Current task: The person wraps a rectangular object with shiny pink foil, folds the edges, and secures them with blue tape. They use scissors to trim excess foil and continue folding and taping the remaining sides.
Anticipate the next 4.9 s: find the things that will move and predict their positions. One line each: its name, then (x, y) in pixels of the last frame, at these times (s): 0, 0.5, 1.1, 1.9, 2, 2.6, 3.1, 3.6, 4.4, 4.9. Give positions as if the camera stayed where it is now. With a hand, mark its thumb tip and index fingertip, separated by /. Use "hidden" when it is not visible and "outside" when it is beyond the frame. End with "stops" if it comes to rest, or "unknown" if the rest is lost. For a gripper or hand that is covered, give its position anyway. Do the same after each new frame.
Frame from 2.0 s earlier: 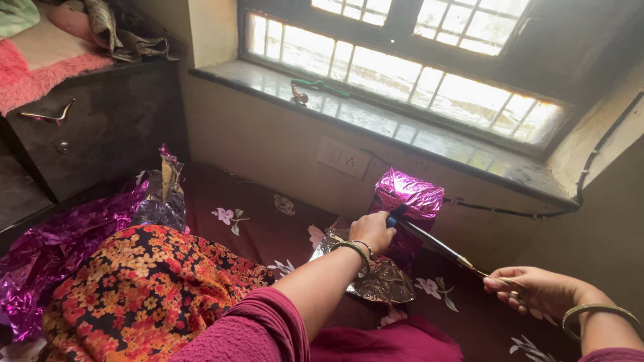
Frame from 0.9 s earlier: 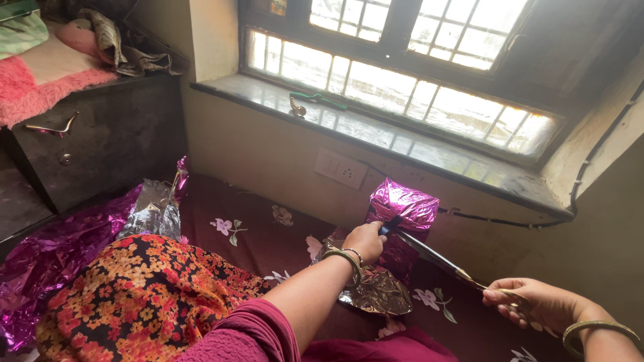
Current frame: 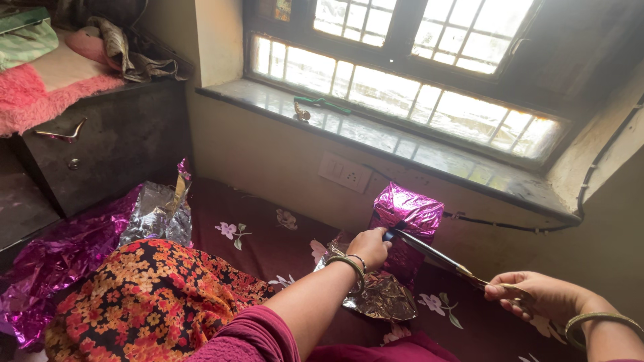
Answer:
gold-handled scissors: (464, 271) (458, 268) (450, 259) (435, 207) (429, 196) (407, 157) (399, 141) (398, 141) (391, 132) (394, 132)
blue tape roll: (387, 235) (387, 237) (382, 233) (383, 174) (385, 165) (376, 117) hidden hidden (370, 112) (369, 120)
left hand: (389, 243)/(384, 229) (390, 245)/(385, 237) (385, 240)/(380, 231) (388, 185)/(383, 173) (388, 178)/(385, 167) (378, 132)/(382, 124) (370, 132)/(378, 124) (381, 140)/(385, 125) (381, 150)/(380, 132) (381, 149)/(377, 136)
right hand: (487, 290)/(491, 297) (481, 297)/(487, 292) (474, 290)/(481, 288) (447, 230)/(458, 230) (440, 221)/(450, 224) (413, 174)/(420, 176) (405, 157)/(415, 156) (409, 155)/(411, 151) (412, 148)/(440, 125) (427, 172)/(446, 151)

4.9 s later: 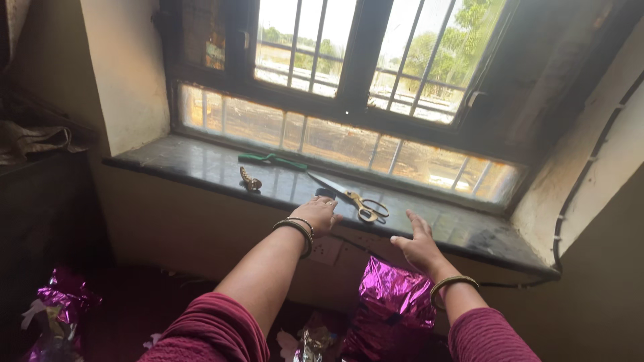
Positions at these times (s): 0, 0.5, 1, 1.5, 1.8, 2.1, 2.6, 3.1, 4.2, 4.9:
box wrapped in pink foil: (392, 307) (392, 307) (392, 307) (384, 311) (389, 312) (375, 315) (341, 311) (373, 325) stops
left hand: (341, 217)/(335, 200) (343, 212)/(340, 199) (366, 240)/(365, 209) (390, 310)/(384, 267) (373, 338)/(385, 282) (350, 328)/(367, 286) (326, 331)/(336, 280) (369, 341)/(374, 291) (365, 338)/(366, 297) (366, 353)/(365, 298)
right hand: (394, 239)/(409, 211) (367, 227)/(370, 206) (375, 236)/(374, 213) (386, 284)/(390, 263) (380, 338)/(394, 283) (374, 342)/(382, 283) (345, 340)/(349, 278) (373, 353)/(381, 289) (371, 339)/(381, 301) (371, 346)/(382, 299)

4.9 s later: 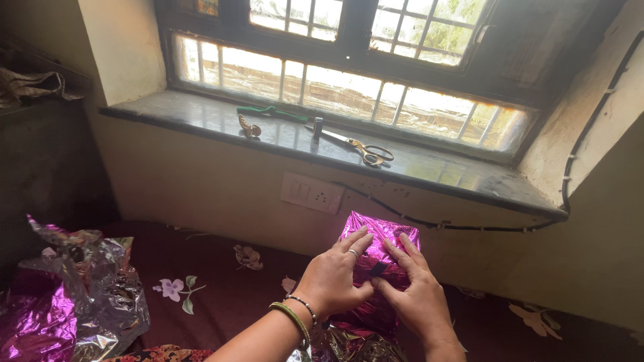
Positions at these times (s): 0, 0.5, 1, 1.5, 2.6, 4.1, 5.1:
left hand: (370, 286)/(368, 236) (375, 267)/(368, 235) (365, 282)/(369, 236) (374, 260)/(368, 234) (420, 260)/(405, 213) (367, 284)/(373, 237) (374, 276)/(375, 237)
right hand: (374, 281)/(386, 238) (383, 266)/(387, 245) (381, 280)/(386, 248) (378, 274)/(387, 248) (397, 267)/(409, 250) (376, 275)/(404, 254) (378, 268)/(404, 261)

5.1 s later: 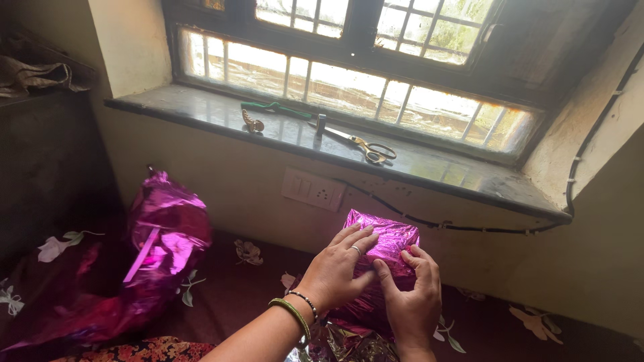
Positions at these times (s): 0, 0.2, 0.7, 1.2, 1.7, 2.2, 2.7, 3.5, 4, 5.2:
left hand: (374, 272)/(375, 234) (373, 272)/(375, 236) (372, 273)/(375, 234) (374, 265)/(374, 234) (377, 258)/(373, 235) (375, 255)/(375, 235) (379, 262)/(374, 235) (380, 264)/(375, 236) (370, 271)/(374, 232) (423, 248)/(402, 214)
right hand: (378, 264)/(404, 258) (392, 257)/(402, 258) (378, 265)/(403, 258) (382, 264)/(404, 258) (384, 267)/(403, 259) (403, 257)/(404, 262) (391, 262)/(402, 260) (398, 260)/(403, 260) (377, 271)/(402, 254) (384, 258)/(391, 235)

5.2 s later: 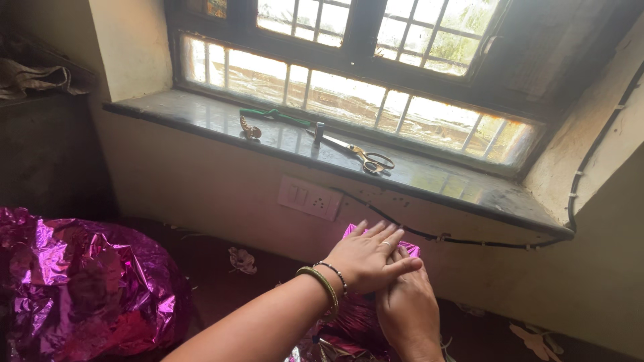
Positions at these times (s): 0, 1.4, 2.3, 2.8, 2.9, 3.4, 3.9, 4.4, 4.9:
box wrapped in pink foil: (367, 287) (369, 296) (374, 288) (372, 287) (371, 287) (363, 287) (365, 285) (352, 293) (347, 302)
left hand: (420, 263)/(400, 226) (390, 279)/(374, 237) (379, 266)/(368, 237) (351, 252)/(342, 232) (343, 255)/(339, 236) (334, 268)/(333, 264) (340, 245)/(323, 256) (333, 285)/(332, 272) (315, 278)/(324, 293)
right hand: (380, 272)/(388, 248) (372, 281)/(382, 247) (396, 254)/(406, 234) (421, 269)/(387, 264) (427, 271)/(385, 268) (418, 282)/(384, 268) (404, 280)/(381, 276) (389, 283)/(357, 283) (366, 303)/(367, 294)

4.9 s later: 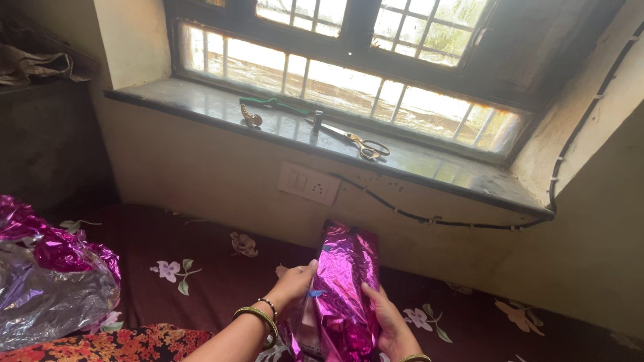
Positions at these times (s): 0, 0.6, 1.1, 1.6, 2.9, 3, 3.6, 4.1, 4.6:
left hand: (314, 262)/(323, 278) (321, 272)/(324, 269) (313, 297)/(302, 271) (313, 290)/(305, 271) (310, 289)/(300, 292) (310, 288)/(301, 292) (304, 287)/(301, 293) (301, 311)/(299, 305) (295, 311)/(289, 305)
right hand: (364, 284)/(365, 277) (351, 287)/(363, 271) (342, 293)/(372, 266) (329, 300)/(339, 275) (318, 311)/(318, 281) stops

